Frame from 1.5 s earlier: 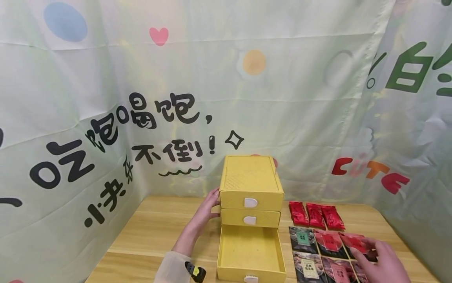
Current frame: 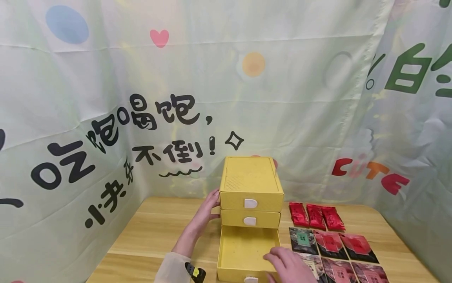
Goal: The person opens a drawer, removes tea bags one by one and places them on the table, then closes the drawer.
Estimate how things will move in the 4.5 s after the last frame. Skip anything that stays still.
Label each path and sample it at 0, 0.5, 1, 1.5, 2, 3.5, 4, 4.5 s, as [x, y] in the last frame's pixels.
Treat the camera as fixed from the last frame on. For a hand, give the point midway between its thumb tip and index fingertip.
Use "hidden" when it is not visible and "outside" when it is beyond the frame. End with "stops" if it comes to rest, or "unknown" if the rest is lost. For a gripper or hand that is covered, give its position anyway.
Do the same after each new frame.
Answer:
yellow drawer with white pull tab: [250, 255] [251, 255] [251, 256] [251, 255] [252, 254] [250, 240] [250, 236] hidden
right hand: [269, 269] outside outside outside outside [256, 253] [254, 246] unknown

